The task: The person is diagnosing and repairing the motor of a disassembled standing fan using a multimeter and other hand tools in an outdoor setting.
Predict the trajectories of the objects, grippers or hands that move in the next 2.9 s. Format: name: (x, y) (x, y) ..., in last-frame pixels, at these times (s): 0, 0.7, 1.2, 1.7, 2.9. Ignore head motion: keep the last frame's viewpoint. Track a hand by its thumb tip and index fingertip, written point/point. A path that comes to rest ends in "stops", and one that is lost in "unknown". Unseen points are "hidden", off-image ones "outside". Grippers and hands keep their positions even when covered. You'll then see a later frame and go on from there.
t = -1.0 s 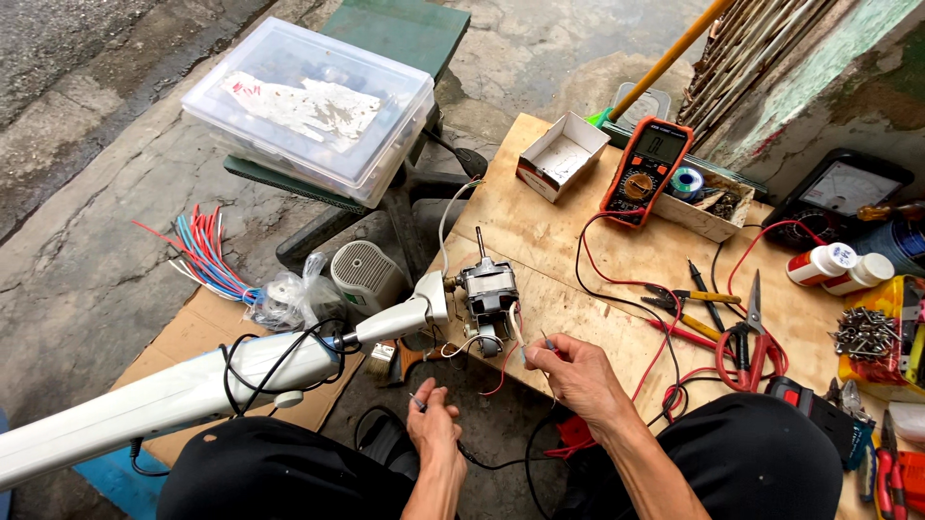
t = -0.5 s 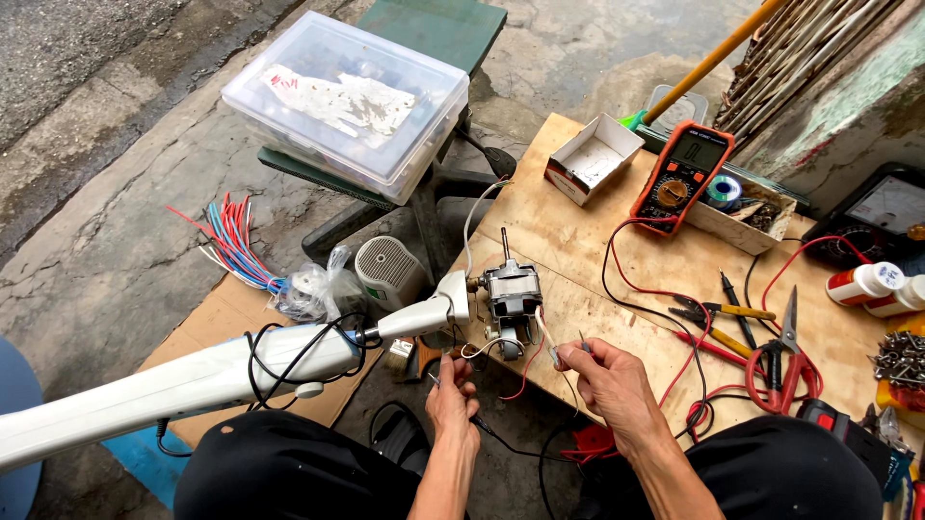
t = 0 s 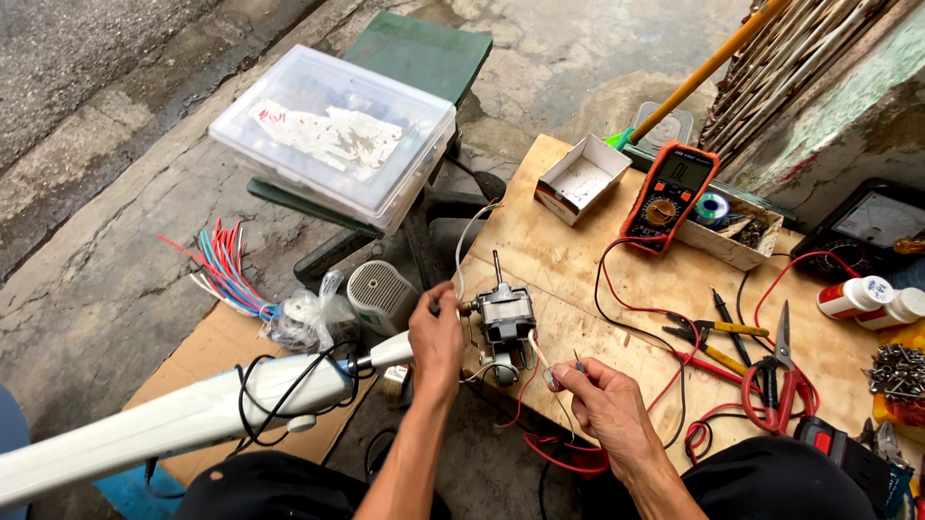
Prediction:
red multimeter probe: (581, 367) (581, 367) (583, 405) (579, 422) (576, 435)
black multimeter probe: (435, 308) (469, 237) hidden hidden (456, 445)
white sheathed fan cable: (460, 248) (497, 221) (475, 372) (469, 384) (468, 398)
cream sleeved motor wire bundle: (541, 355) (541, 357) (544, 364) (538, 373) (534, 380)
left hand: (448, 295)/(453, 286) (497, 230)/(494, 224) (510, 421)/(505, 406) (517, 434)/(515, 420) (493, 416)/(442, 372)
right hand: (556, 367)/(554, 383) (558, 367)/(553, 387) (560, 372)/(556, 391) (552, 387)/(554, 400) (547, 394)/(548, 405)

